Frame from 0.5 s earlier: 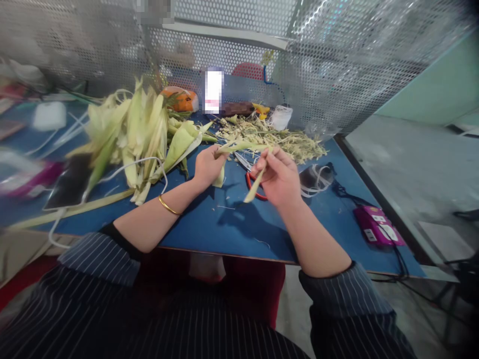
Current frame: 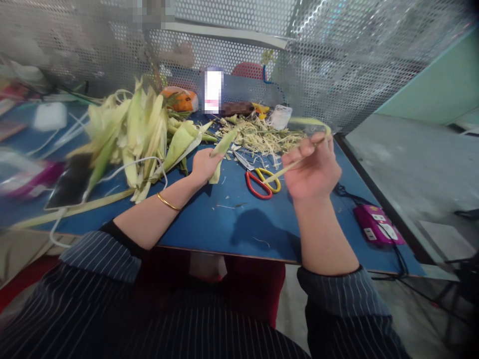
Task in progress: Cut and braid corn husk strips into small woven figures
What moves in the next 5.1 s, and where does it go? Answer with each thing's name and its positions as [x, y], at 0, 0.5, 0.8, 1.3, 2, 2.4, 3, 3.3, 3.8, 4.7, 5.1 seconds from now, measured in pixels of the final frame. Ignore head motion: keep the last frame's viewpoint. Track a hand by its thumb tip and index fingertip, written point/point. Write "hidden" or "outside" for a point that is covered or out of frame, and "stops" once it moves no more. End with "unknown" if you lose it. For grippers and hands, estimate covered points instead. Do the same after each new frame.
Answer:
pale green corn husk: [222, 150] [225, 160] [234, 161] [241, 165] [241, 166] [242, 161] [233, 154] [226, 151] [221, 159] [242, 166] [241, 165]
narrow corn husk strip: [318, 135] [251, 175] [245, 178] [236, 195] stops
narrow corn husk strip: hidden hidden hidden hidden hidden hidden hidden [280, 155] [285, 143] [244, 197] [244, 197]
left hand: [223, 155]/[218, 161] [230, 154]/[230, 154] [237, 161]/[238, 160] [243, 167]/[242, 166] [243, 168]/[236, 169] [241, 165]/[236, 167] [226, 155]/[225, 158] [222, 154]/[221, 157] [225, 155]/[223, 156] [242, 162]/[240, 169] [241, 161]/[239, 168]
right hand: [321, 138]/[313, 143] [249, 162]/[252, 166] [245, 169]/[245, 167] [241, 166]/[248, 171] [241, 167]/[248, 173] [244, 165]/[249, 170] [260, 160]/[260, 165] [286, 152]/[283, 161] [281, 147]/[284, 154] [243, 165]/[248, 168] [240, 168]/[245, 167]

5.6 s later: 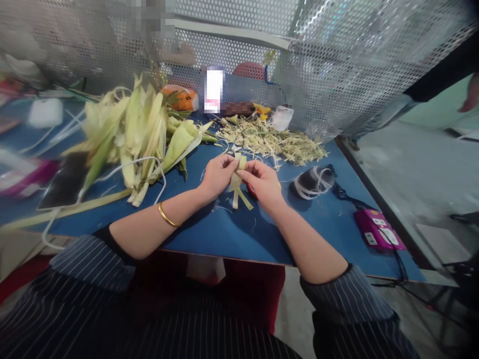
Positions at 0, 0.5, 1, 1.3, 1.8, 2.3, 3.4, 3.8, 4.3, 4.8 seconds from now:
pale green corn husk: [239, 167] [243, 163] [241, 164] [239, 162] [222, 150] [220, 157] [240, 172] [234, 166] [230, 166] [222, 159]
left hand: [239, 162]/[237, 168] [241, 162]/[238, 172] [236, 161]/[233, 169] [233, 159]/[230, 167] [219, 149]/[218, 158] [221, 150]/[218, 153] [246, 162]/[249, 170] [238, 156]/[246, 159] [227, 146]/[232, 151] [203, 125]/[209, 130]
right hand: [239, 172]/[244, 173] [243, 169]/[249, 174] [238, 173]/[243, 176] [238, 174]/[244, 177] [287, 155]/[289, 157] [284, 148]/[285, 152] [238, 167]/[239, 175] [232, 177]/[230, 181] [231, 179]/[231, 186] [233, 181]/[234, 189]

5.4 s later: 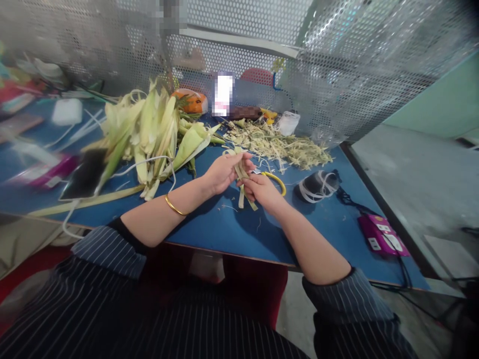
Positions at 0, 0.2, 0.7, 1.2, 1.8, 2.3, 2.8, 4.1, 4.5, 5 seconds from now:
pale green corn husk: [239, 167] [235, 167] [227, 168] [230, 169] [234, 168] [226, 168] [229, 171] [250, 162] [258, 168] [258, 170]
narrow corn husk strip: [242, 197] [242, 197] [242, 197] [242, 197] [242, 197] [243, 186] [251, 141] hidden hidden hidden
narrow corn husk strip: [251, 202] [251, 202] [244, 189] [255, 161] hidden hidden hidden hidden hidden hidden
left hand: [243, 153]/[248, 156] [229, 146]/[230, 148] [229, 144]/[230, 152] [235, 155]/[242, 156] [237, 151]/[239, 154] [230, 138]/[230, 148] [233, 154]/[239, 155] unknown
right hand: [241, 179]/[241, 186] [242, 181]/[243, 187] [246, 191]/[250, 192] [253, 169]/[257, 175] [239, 182]/[241, 183] [242, 192]/[249, 195] [251, 170]/[254, 176] [246, 171]/[247, 172] [249, 171]/[247, 171] [250, 168]/[255, 173]

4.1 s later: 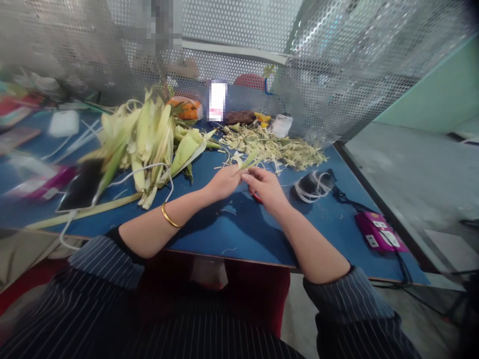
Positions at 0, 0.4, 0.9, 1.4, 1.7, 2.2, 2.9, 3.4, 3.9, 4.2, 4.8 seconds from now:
pale green corn husk: [245, 166] [253, 171] [254, 173] [254, 170] [255, 171] [253, 169] [252, 164] [251, 163] [246, 178] [248, 171] [231, 161]
right hand: [242, 175]/[243, 175] [244, 175]/[243, 175] [245, 172]/[251, 176] [249, 171]/[250, 168] [249, 170]/[253, 171] [257, 164]/[260, 166] [279, 153]/[280, 157] [281, 155]/[282, 156] [266, 162]/[268, 163] [273, 155]/[273, 158] [235, 185]/[247, 183]

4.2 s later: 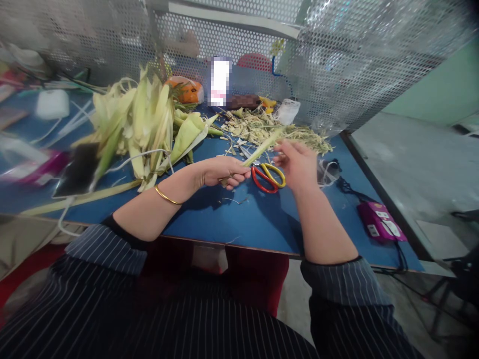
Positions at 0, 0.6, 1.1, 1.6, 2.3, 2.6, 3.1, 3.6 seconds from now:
pale green corn husk: [253, 158] [235, 148] [262, 140] [268, 154] [237, 166] [246, 164] [251, 162] [238, 153]
left hand: [254, 170]/[247, 175] [244, 149]/[248, 151] [254, 160]/[250, 168] [255, 165]/[247, 176] [230, 171]/[227, 170] [247, 160]/[247, 171] [249, 164]/[244, 176] [237, 154]/[239, 164]
right hand: [280, 141]/[280, 145] [239, 173]/[251, 171] [257, 153]/[254, 152] [273, 145]/[276, 153] [253, 156]/[256, 160] [249, 158]/[251, 164] [252, 159]/[257, 165] [265, 173]/[269, 170]

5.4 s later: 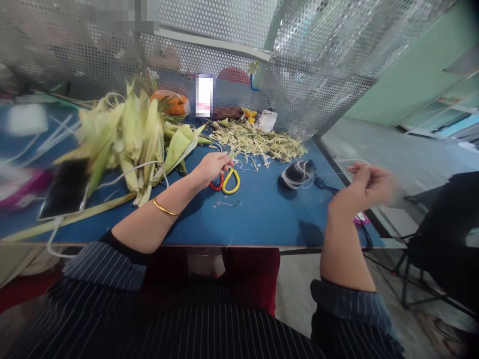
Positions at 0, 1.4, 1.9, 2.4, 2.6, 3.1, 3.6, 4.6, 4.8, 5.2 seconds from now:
pale green corn husk: [223, 163] [203, 180] [202, 180] [202, 179] [199, 176] [199, 174] [208, 176] [228, 153] [228, 152] [229, 174]
red and yellow scissors: [225, 177] [231, 178] [272, 207] [264, 188] [258, 182] [260, 175] stops
thin white thread: [337, 164] hidden hidden hidden hidden hidden [234, 159] [241, 151] [241, 150] [238, 166]

